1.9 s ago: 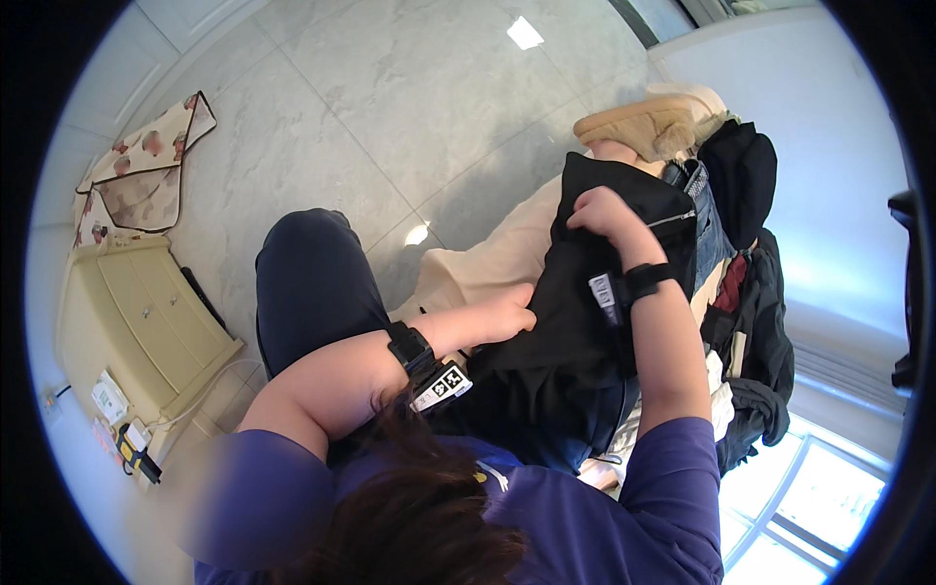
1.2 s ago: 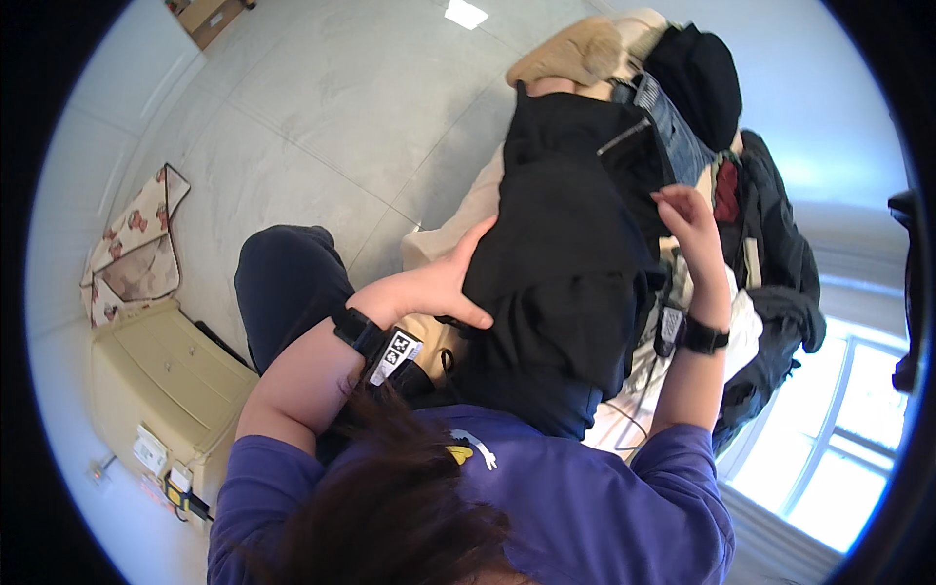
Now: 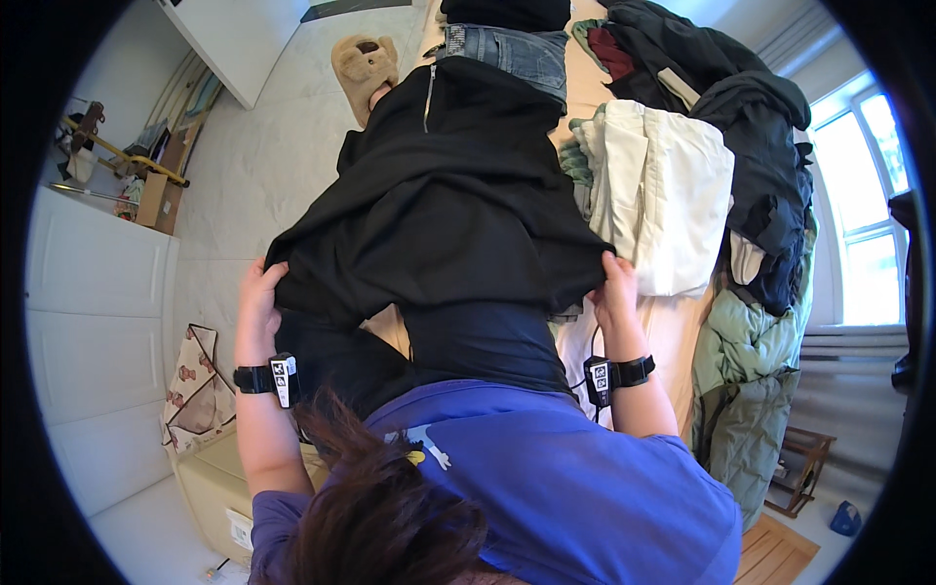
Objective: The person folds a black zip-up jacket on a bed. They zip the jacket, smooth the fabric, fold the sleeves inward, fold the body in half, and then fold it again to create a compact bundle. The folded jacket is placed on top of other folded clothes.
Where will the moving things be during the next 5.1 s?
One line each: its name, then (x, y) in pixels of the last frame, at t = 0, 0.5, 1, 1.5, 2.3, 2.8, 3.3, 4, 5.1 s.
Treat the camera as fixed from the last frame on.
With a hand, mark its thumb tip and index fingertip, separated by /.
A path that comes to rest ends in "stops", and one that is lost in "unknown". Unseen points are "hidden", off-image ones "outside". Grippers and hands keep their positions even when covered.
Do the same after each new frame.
black zip-up jacket: (446, 197) (447, 200) (454, 199) (455, 207) (442, 226) (428, 216) (384, 78) outside (264, 226)
left hand: (285, 261)/(285, 255) (306, 282)/(304, 273) (273, 264)/(286, 261) (304, 278)/(304, 270) (309, 309)/(301, 301) (254, 260)/(262, 256) unknown
right hand: (601, 252)/(599, 256) (561, 262)/(586, 241) (619, 230)/(617, 217) (622, 235)/(625, 238) (621, 283)/(628, 264) (649, 210)/(639, 199) unknown

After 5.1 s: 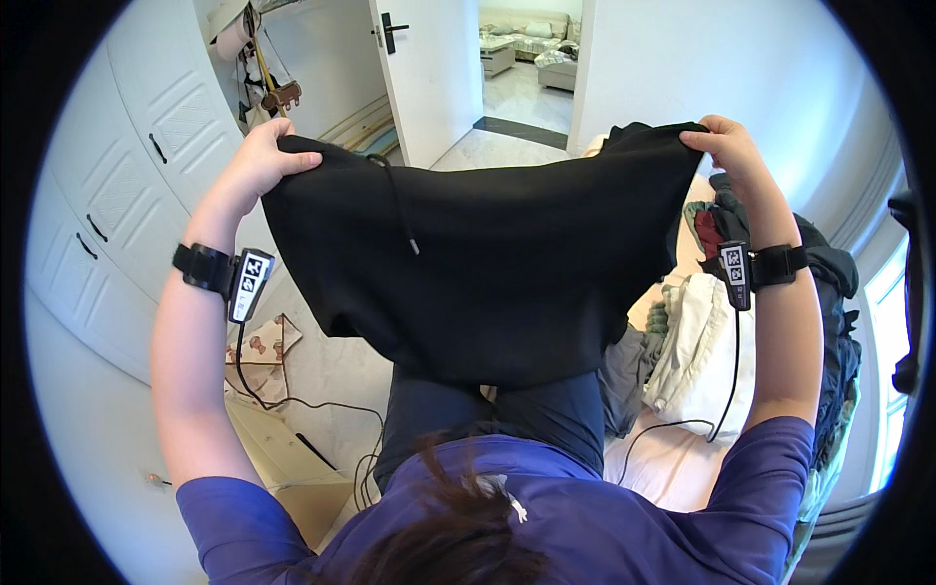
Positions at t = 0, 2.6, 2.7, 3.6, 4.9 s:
black zip-up jacket: (483, 256) hidden (477, 189) (513, 377) (507, 335)

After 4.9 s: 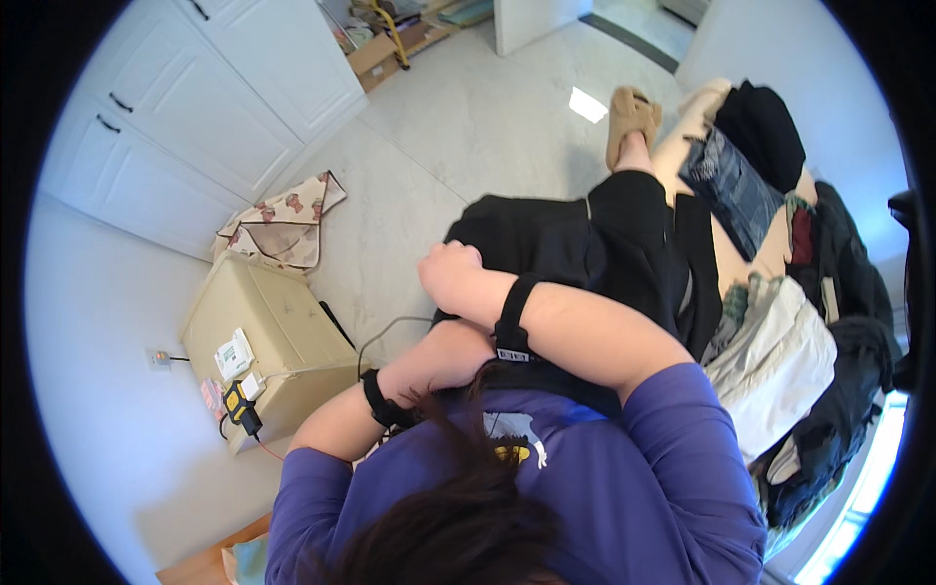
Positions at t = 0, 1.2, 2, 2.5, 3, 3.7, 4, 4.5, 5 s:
black zip-up jacket: (592, 263) (564, 308) (568, 297) (571, 294) (591, 302) (636, 264) stops
left hand: (483, 361)/(500, 344) (412, 374)/(412, 370) (462, 237)/(462, 212) (442, 257)/(440, 251) (440, 273)/(442, 242) (569, 356)/(621, 286) (608, 528)/(787, 475) (592, 505)/(792, 487) (422, 502)/(784, 506)
right hand: (449, 293)/(441, 274) (676, 264)/(675, 261) (678, 312)/(680, 292) (671, 323)/(672, 297) (683, 365)/(689, 364) (734, 407)/(718, 349) (815, 478)/(794, 435) (838, 466)/(833, 460) (842, 468)/(845, 477)

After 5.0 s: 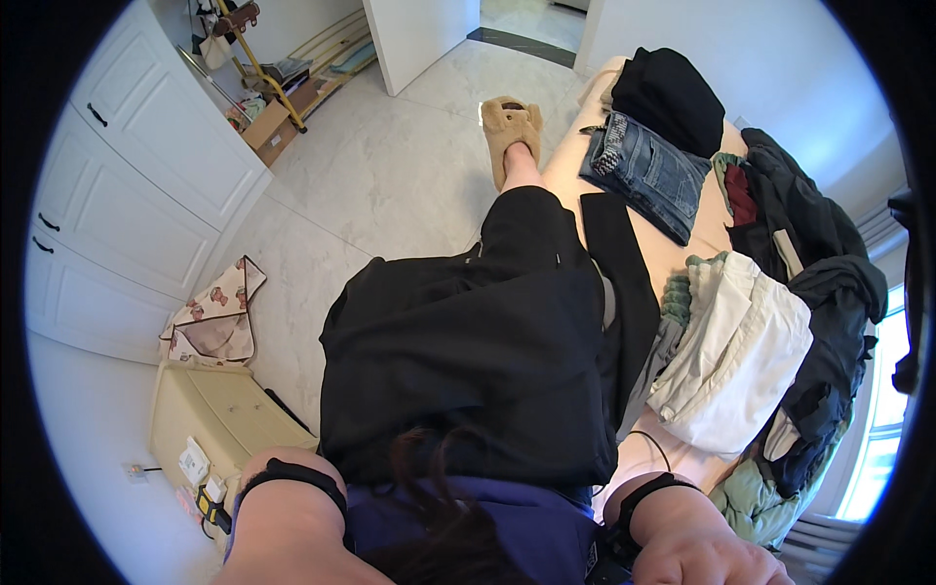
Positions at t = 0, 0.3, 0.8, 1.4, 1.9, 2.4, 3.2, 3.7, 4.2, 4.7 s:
black zip-up jacket: (475, 351) (475, 351) (475, 351) (475, 351) (486, 350) (497, 352) (519, 351) (534, 345) (571, 346) (483, 362)

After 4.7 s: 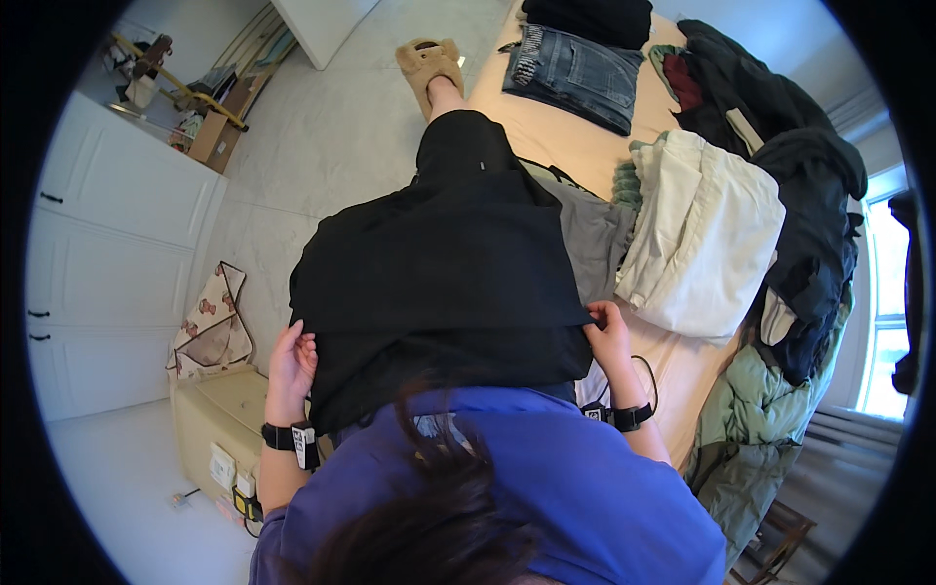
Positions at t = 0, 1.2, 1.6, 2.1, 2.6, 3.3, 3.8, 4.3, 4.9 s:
black zip-up jacket: (442, 285) (439, 277) (436, 269) (444, 254) (450, 256) (428, 277) (433, 286) stops
left hand: (294, 318)/(298, 319) (294, 329)/(302, 306) (294, 314)/(303, 307) (255, 322)/(263, 289) (260, 311)/(268, 279) (299, 260)/(302, 249) (314, 326)/(307, 318) (332, 409)/(308, 369) (315, 402)/(303, 360)
right hand: (586, 325)/(591, 304) (590, 292)/(583, 248) (557, 221)/(565, 216) (566, 194)/(574, 187) (563, 208)/(566, 199) (604, 326)/(608, 307) (615, 335)/(628, 310) (618, 325)/(629, 301) (602, 332)/(619, 305)

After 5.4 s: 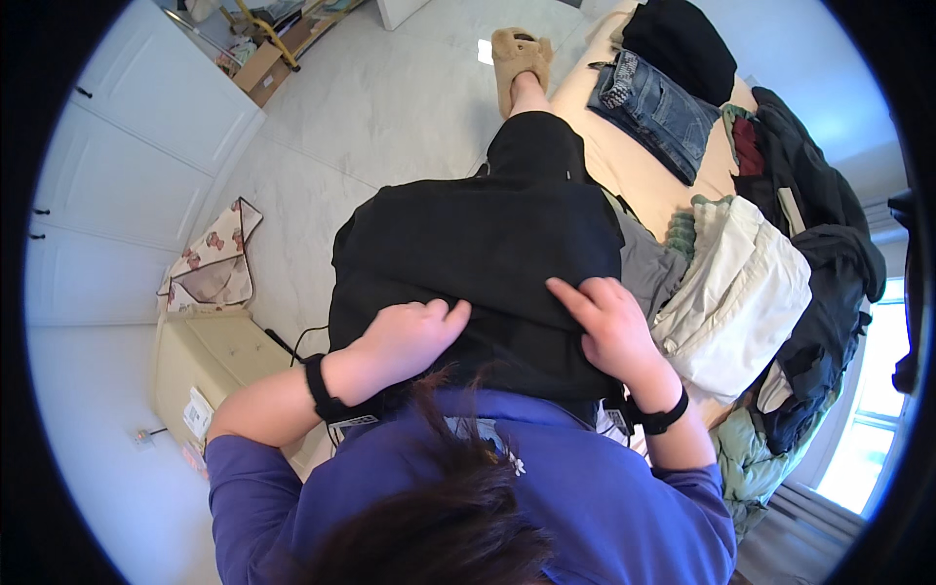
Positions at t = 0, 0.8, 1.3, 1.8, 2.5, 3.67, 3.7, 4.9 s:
black zip-up jacket: (483, 271) (500, 262) (502, 255) (493, 263) (499, 278) (478, 337) (479, 337) (477, 226)
left hand: (435, 333)/(457, 305) (453, 328)/(493, 302) (524, 315)/(544, 290) (365, 229)/(390, 238) (330, 248)/(330, 242) (306, 455)/(292, 426) (310, 466)/(296, 437) (342, 300)/(344, 284)
right hand: (596, 328)/(554, 283) (595, 210)/(594, 204) (619, 182)/(623, 188) (607, 362)/(626, 318) (661, 343)/(673, 342) (692, 459)/(694, 438) (688, 469)/(690, 452) (631, 301)/(631, 293)

